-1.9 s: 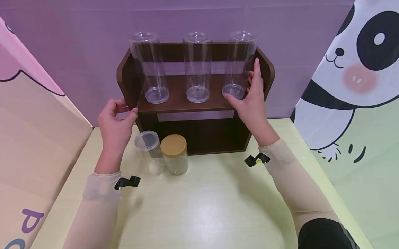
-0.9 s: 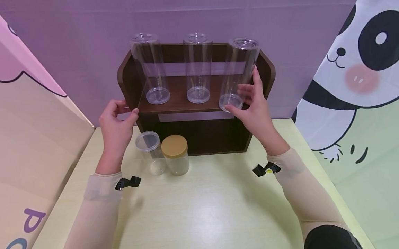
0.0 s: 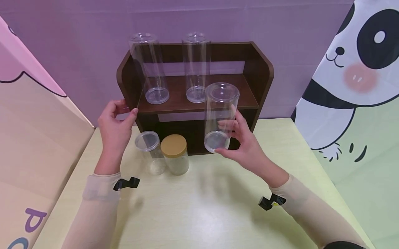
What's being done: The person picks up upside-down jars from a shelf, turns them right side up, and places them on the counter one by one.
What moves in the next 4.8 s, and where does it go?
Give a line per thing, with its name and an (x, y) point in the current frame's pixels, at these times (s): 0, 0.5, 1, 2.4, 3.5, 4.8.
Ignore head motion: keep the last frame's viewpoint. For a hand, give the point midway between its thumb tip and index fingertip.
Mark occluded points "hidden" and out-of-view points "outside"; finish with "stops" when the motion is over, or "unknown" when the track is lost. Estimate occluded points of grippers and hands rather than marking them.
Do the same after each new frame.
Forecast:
tall clear plastic jar: (219, 118) (212, 133) (207, 140) (196, 152) (199, 145) (206, 137)
left hand: (129, 106) (130, 106) (135, 115) (188, 134) (166, 142) (176, 151)
right hand: (217, 129) (210, 142) (206, 148) (196, 158) (213, 149) (226, 121)

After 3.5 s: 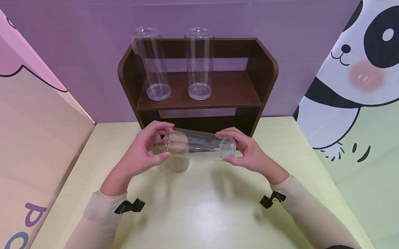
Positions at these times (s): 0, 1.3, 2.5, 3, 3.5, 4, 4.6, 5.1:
tall clear plastic jar: (200, 143) (208, 135) (212, 143) (213, 144) (215, 144) (214, 142) (204, 142) (200, 145)
left hand: (168, 139) (177, 149) (204, 162) (169, 134) (128, 101) (131, 99) stops
right hand: (215, 147) (228, 119) (209, 121) (209, 125) (210, 125) (209, 124) (199, 126) (195, 131)

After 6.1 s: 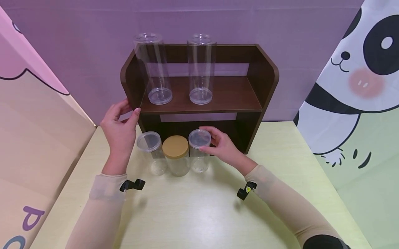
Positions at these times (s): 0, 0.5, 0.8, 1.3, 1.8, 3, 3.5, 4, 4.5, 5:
tall clear plastic jar: (201, 69) (201, 69) (201, 69) (201, 69) (201, 69) (202, 71) (209, 76) (210, 90) (210, 106) (204, 125)
right hand: (195, 139) (195, 138) (197, 136) (209, 119) (207, 95) (197, 84) (203, 92) (204, 106) (204, 120) (200, 138)

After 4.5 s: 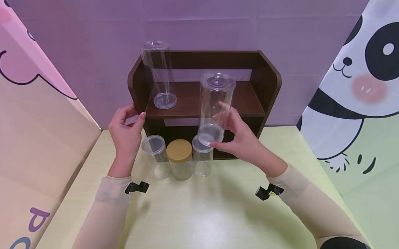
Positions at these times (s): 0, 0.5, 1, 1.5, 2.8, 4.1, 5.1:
tall clear plastic jar: (214, 109) (208, 128) (207, 138) (206, 141) (196, 158) (203, 146) (207, 144)
left hand: (137, 109) (137, 109) (137, 109) (134, 112) (195, 137) (169, 146) (180, 156)
right hand: (208, 124) (204, 141) (203, 149) (202, 152) (195, 168) (223, 144) (231, 129)

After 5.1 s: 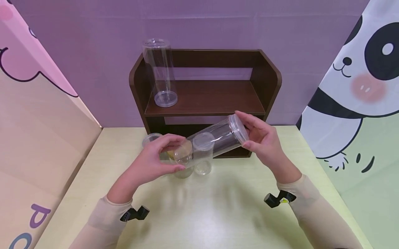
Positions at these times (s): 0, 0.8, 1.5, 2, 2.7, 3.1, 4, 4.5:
tall clear plastic jar: (208, 142) (214, 149) (218, 149) (221, 151) (228, 149) (229, 144) (224, 150) (224, 151)
left hand: (181, 154) (201, 169) (195, 159) (142, 118) (139, 105) stops
right hand: (232, 127) (217, 128) (215, 129) (217, 131) (224, 130) (225, 126) (221, 137) (221, 139)

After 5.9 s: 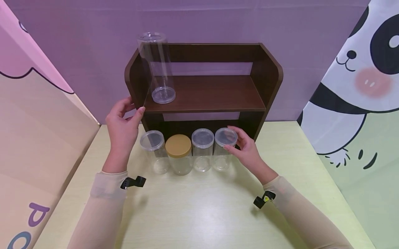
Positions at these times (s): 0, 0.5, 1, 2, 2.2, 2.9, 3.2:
left hand: (136, 103) (136, 103) (136, 103) (137, 103) (137, 103) (153, 93) (155, 84)
right hand: (220, 137) (222, 136) (239, 126) (260, 102) stops

